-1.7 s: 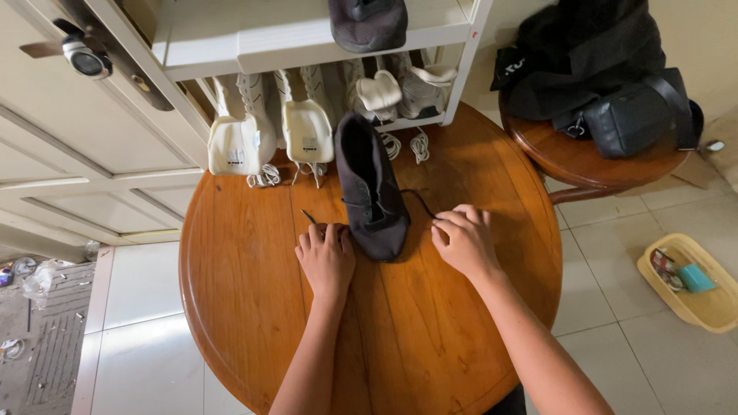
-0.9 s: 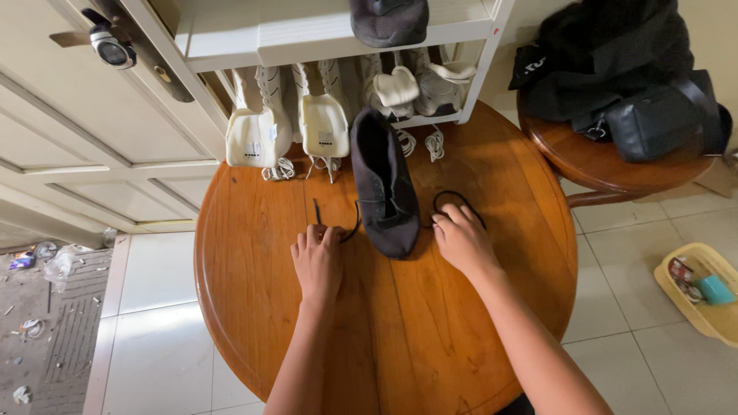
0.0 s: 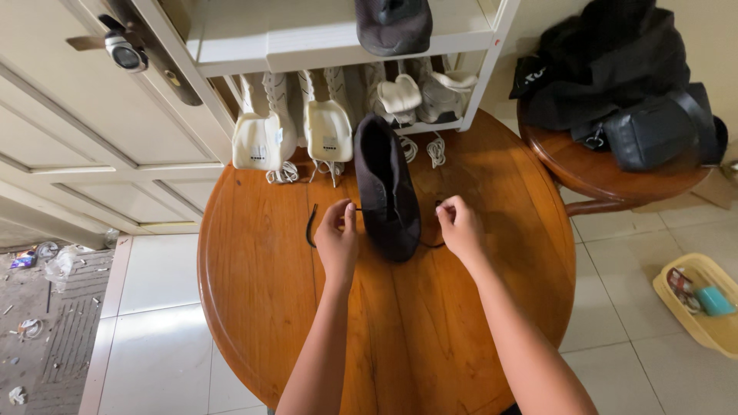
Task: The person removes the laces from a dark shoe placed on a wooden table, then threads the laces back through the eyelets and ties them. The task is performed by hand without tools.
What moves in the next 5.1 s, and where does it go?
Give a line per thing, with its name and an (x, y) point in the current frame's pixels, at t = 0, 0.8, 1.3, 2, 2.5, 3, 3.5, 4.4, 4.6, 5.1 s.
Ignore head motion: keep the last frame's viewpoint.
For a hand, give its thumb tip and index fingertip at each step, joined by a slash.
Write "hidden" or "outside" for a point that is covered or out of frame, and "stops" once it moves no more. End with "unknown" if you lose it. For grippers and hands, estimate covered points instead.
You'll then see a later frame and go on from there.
black shoelace: (391, 213) (399, 191) (420, 171) (415, 159) (413, 156) (405, 147) (393, 224) (393, 214) (396, 209) (399, 205)
left hand: (351, 205)/(349, 204) (354, 124)/(343, 124) (356, 56)/(347, 48) (359, 23)/(362, 19) (367, 18)/(367, 9) (366, 24)/(369, 17) (348, 167)/(351, 166) (369, 230)/(367, 219) (381, 227)/(377, 218) (375, 222)/(382, 217)
right hand: (438, 208)/(443, 209) (425, 107)/(420, 91) (441, 34)/(440, 12) outside outside outside (451, 142)/(452, 140) (398, 224)/(408, 216) (411, 207)/(416, 204) (415, 207)/(419, 204)

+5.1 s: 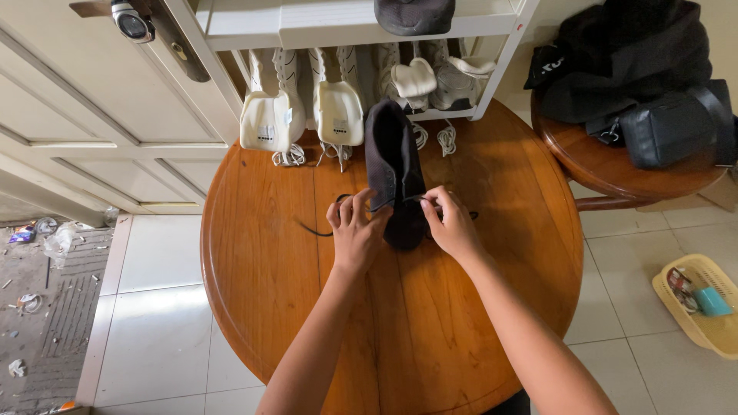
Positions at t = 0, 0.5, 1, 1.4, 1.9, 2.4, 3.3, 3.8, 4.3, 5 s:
black shoelace: (406, 199) (403, 204) (405, 206) (402, 209) (400, 207) (396, 204) (387, 203) (413, 191) (419, 185) (428, 192)
left hand: (381, 216)/(388, 210) (395, 216)/(392, 208) (389, 216)/(393, 215) (385, 224)/(389, 221) (384, 206)/(383, 203) (383, 203)/(385, 205) (383, 211)/(380, 198) (393, 235)/(379, 206) (392, 237)/(381, 203) (397, 227)/(388, 198)
right hand: (423, 201)/(426, 199) (419, 209)/(420, 203) (420, 210)/(421, 206) (419, 209)/(422, 207) (409, 225)/(413, 206) (401, 233)/(411, 201) (398, 202)/(401, 200) (429, 166)/(430, 170) (458, 139)/(457, 143) (444, 149)/(444, 152)

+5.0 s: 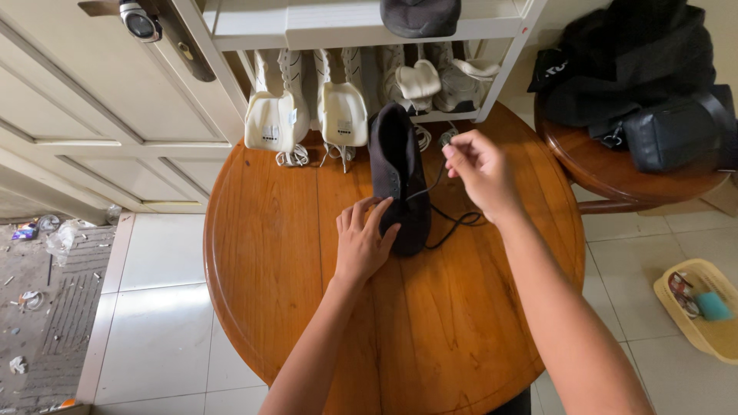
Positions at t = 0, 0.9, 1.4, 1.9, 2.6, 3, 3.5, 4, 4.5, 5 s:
black shoelace: (429, 190) (429, 208) (384, 193) (401, 207) (453, 161) (446, 148) (439, 151) (432, 146) (408, 206) (392, 202)
left hand: (398, 225)/(389, 196) (396, 174)/(391, 173) (282, 193)/(292, 181) (327, 167)/(329, 162) (409, 42)/(413, 30) outside outside outside (383, 107)/(387, 103) (362, 186)/(363, 184)
right hand: (446, 148)/(446, 151) (445, 187)/(444, 186) (438, 211)/(446, 207) (474, 161)/(472, 150) (494, 18)/(494, 16) outside outside outside (448, 97)/(448, 102) (430, 167)/(429, 168)

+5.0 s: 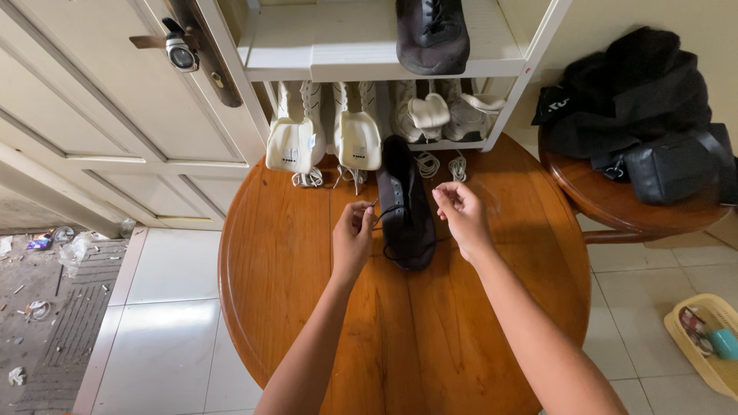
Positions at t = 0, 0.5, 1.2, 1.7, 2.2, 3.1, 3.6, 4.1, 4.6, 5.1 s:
black shoelace: (399, 225) (398, 223) (395, 237) (394, 236) (411, 236) (411, 236) (384, 231) (410, 221) (431, 215) (443, 217)
left hand: (371, 209)/(372, 207) (382, 224)/(380, 221) (370, 244)/(369, 233) (380, 261)/(380, 244) (393, 272)/(383, 246) (380, 232)/(374, 218) (368, 232)/(367, 226) (405, 251)/(406, 242) (410, 242)/(406, 230) (412, 242)/(406, 236)
right hand: (435, 194)/(435, 194) (425, 216)/(425, 217) (444, 233)/(446, 225) (415, 278)/(422, 272) (467, 185)/(473, 188) (457, 210)/(459, 200) (386, 235)/(389, 228) (432, 182)/(431, 184) (495, 159)/(492, 161) (460, 200)/(462, 194)

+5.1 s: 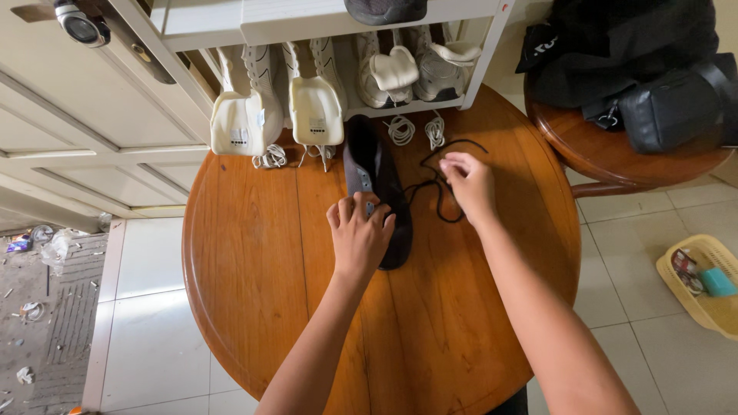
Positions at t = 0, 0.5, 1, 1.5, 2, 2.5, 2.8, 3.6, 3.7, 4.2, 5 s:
black shoe: (377, 190) (377, 188) (382, 189) (381, 187) (380, 187) (381, 190) (379, 188) (378, 174) stops
black shoelace: (427, 182) (406, 188) (376, 195) (358, 202) (365, 210) (381, 209) (381, 209) (381, 209) (381, 209) (381, 209) (387, 206)
left hand: (391, 217)/(384, 211) (398, 195)/(391, 189) (341, 146)/(347, 150) (267, 179)/(275, 180) (260, 196)/(255, 186) (361, 221)/(336, 192) (370, 222)/(349, 193) (364, 214)/(346, 178) stops
right hand: (443, 164)/(445, 156) (418, 214)/(412, 191) (409, 214)/(400, 193) (403, 217)/(396, 197) (404, 216)/(395, 197) (404, 212)/(408, 185) (402, 212)/(405, 184) (398, 202)/(403, 174) (397, 200)/(402, 173) (404, 194)/(406, 176) (407, 198)/(410, 194)

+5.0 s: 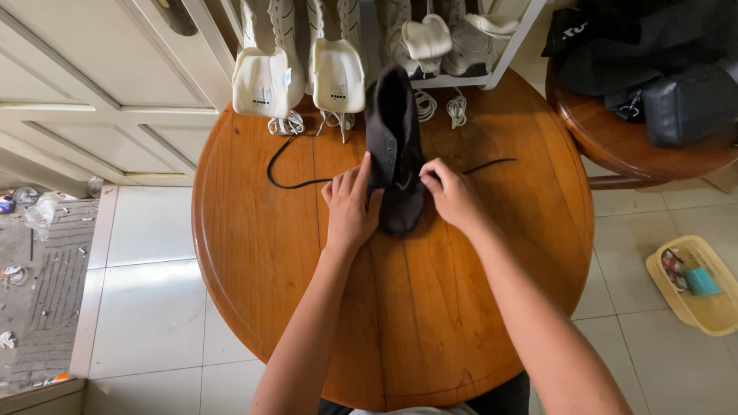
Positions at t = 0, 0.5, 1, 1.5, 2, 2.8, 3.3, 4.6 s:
black shoelace: (404, 186) (403, 187) (402, 179) (418, 174) (453, 159) (429, 163) (415, 176) (402, 173)
left hand: (380, 192)/(367, 156) (381, 194)/(373, 160) (379, 187)/(371, 153) (379, 188)/(370, 151) (441, 173)/(440, 157) (412, 171)/(414, 170) (370, 193)/(372, 195) (393, 192)/(398, 169)
right hand: (424, 178)/(426, 175) (418, 182)/(420, 175) (424, 171)/(426, 168) (520, 154)/(522, 150) (486, 133)/(492, 128) (482, 145)/(491, 144) (503, 147)/(501, 141) (416, 177)/(417, 172)

